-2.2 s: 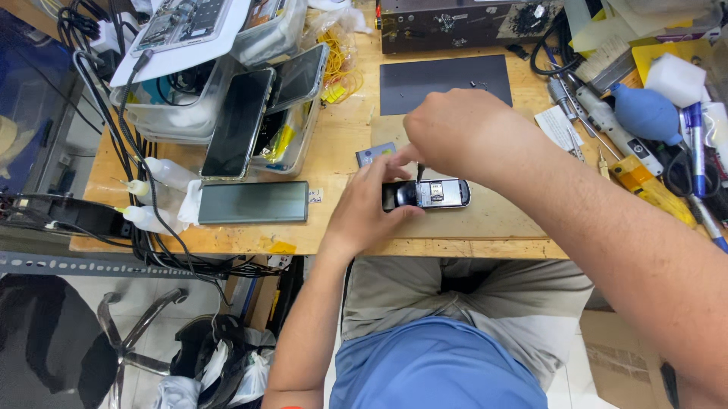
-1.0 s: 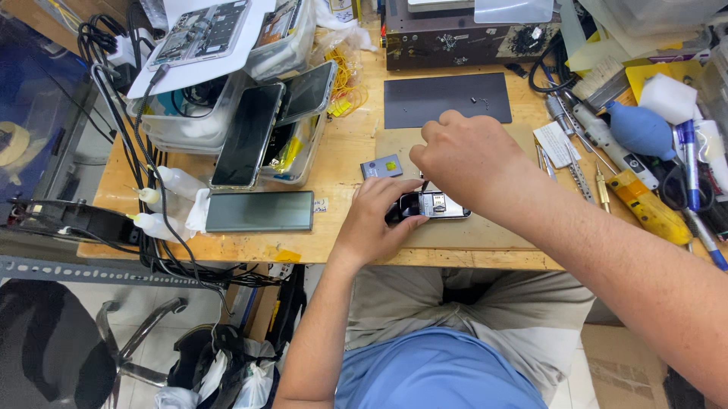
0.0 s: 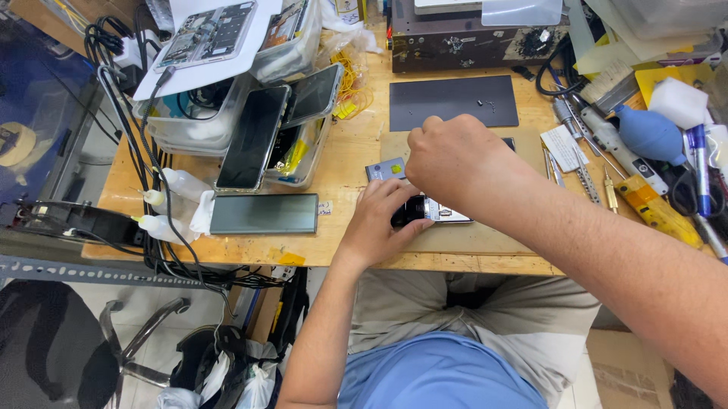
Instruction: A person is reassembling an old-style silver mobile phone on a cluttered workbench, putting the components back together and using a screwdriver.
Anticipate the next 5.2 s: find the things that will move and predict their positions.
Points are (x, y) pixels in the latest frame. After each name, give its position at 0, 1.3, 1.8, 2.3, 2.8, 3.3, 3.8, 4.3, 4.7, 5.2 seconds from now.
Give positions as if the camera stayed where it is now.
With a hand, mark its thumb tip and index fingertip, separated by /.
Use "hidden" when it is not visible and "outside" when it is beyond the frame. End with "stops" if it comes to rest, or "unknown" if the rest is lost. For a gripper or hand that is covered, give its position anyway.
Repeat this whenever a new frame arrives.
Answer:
silver mobile phone body: (433, 210) (431, 213) (439, 209) (433, 213) (433, 213) (433, 213) (433, 213) (433, 213) (433, 213) (413, 210)
dark grey precision screwdriver: hidden hidden (442, 177) (466, 140) (465, 145) (474, 157) (448, 175) (449, 184) (434, 206) (437, 198)
left hand: (431, 223)/(425, 191) (433, 223)/(416, 200) (432, 225)/(415, 185) (403, 176)/(401, 174) (417, 179)/(414, 169) (436, 185)/(432, 183) (405, 175)/(411, 173) (408, 173)/(413, 186) (410, 179)/(415, 194) (440, 226)/(443, 197)
right hand: (443, 162)/(442, 170) (428, 173)/(428, 179) (449, 177)/(428, 168) (467, 131)/(467, 128) (462, 142)/(467, 135) (487, 141)/(486, 131) (435, 183)/(456, 133) (439, 193)/(449, 151) (436, 205)/(422, 181) (425, 204)/(419, 186)

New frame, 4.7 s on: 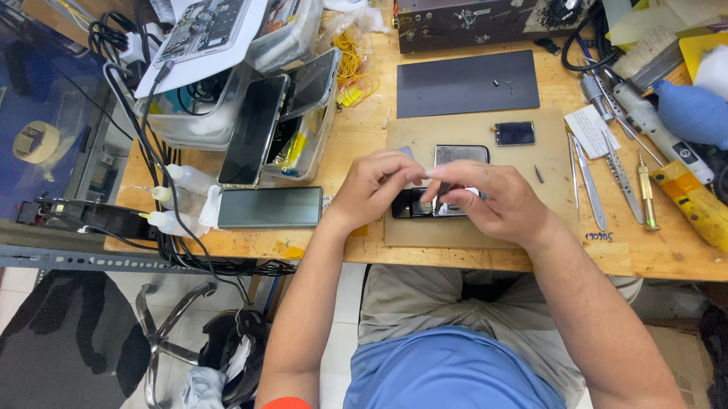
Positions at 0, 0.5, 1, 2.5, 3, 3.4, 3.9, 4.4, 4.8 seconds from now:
silver mobile phone body: (430, 204) (418, 200) (437, 208) (444, 204) (447, 205) (450, 209) (450, 209) (450, 209) (436, 206)
dark grey precision screwdriver: (439, 195) (441, 187) (444, 178) (553, 142) (535, 151) (598, 141) (625, 176) (623, 181) (623, 181)
grey phone battery with yellow sticker: (404, 153) (404, 153) (404, 153) (404, 153) (404, 153) (396, 164) (396, 165) (458, 196) (457, 202)
left hand: (416, 166)/(422, 182) (449, 215)/(452, 185) (447, 203)/(452, 194) (416, 216)/(412, 173) (427, 222)/(424, 169) (397, 193)/(395, 162) (388, 183)/(376, 147) (443, 215)/(442, 172) (422, 228)/(420, 177)
right hand: (443, 193)/(427, 169) (429, 193)/(422, 174) (435, 181)/(434, 153) (534, 147)/(598, 109) (517, 155)/(575, 115) (599, 145)/(610, 148) (627, 180)/(627, 168) (493, 213)/(489, 184) (476, 211)/(467, 197)

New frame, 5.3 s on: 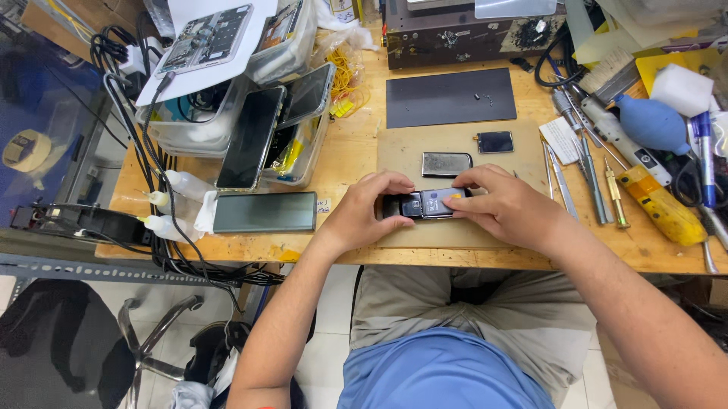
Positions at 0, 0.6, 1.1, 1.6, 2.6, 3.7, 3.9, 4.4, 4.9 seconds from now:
silver mobile phone body: (425, 204) (421, 205) (417, 206) (417, 205) (430, 206) (448, 209) (439, 208) (454, 204) (448, 203)
dark grey precision screwdriver: (593, 182) (593, 182) (593, 182) (593, 182) (588, 181) (508, 221) (487, 213) (553, 138) (474, 165)
grey phone battery with yellow sticker: (444, 202) (441, 203) (436, 203) (432, 203) (441, 159) stops
left hand: (414, 226)/(412, 186) (415, 227)/(411, 188) (413, 228)/(408, 191) (412, 228)/(407, 190) (414, 225)/(405, 197) (413, 227)/(422, 180) (409, 231)/(421, 166) (435, 224)/(428, 171) (441, 223)/(424, 161)
right hand: (460, 212)/(448, 204) (463, 216)/(449, 207) (466, 218)/(449, 204) (464, 216)/(444, 204) (604, 213)/(622, 208) (491, 232)/(492, 197) (469, 224)/(472, 198) (552, 131)/(523, 143) (460, 177)/(506, 134)

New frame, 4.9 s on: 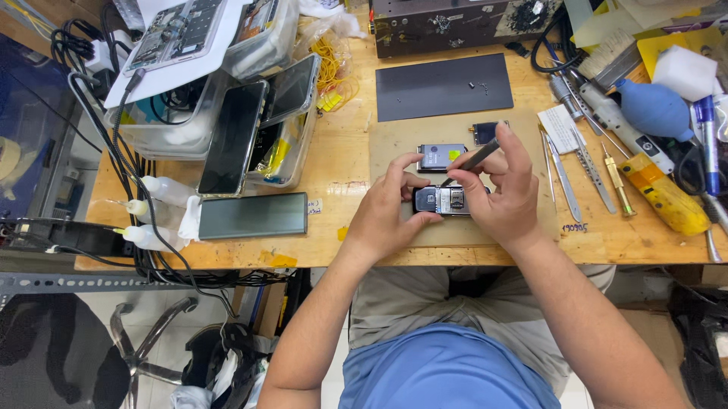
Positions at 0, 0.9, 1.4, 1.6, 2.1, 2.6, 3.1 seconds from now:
dark grey precision screwdriver: (473, 160) (441, 159) (445, 157) (458, 150) (452, 151) hidden hidden
left hand: (439, 220)/(420, 156) (441, 221)/(420, 162) (441, 219)/(419, 164) (440, 219)/(419, 166) (441, 178)/(445, 167) (442, 177)/(426, 165) (440, 171)/(443, 177)
right hand: (457, 173)/(507, 127) (435, 161)/(430, 128) (430, 167)/(436, 123) (451, 157)/(425, 146) (438, 160)/(436, 119) (425, 168)/(439, 150) (432, 165)/(440, 158)

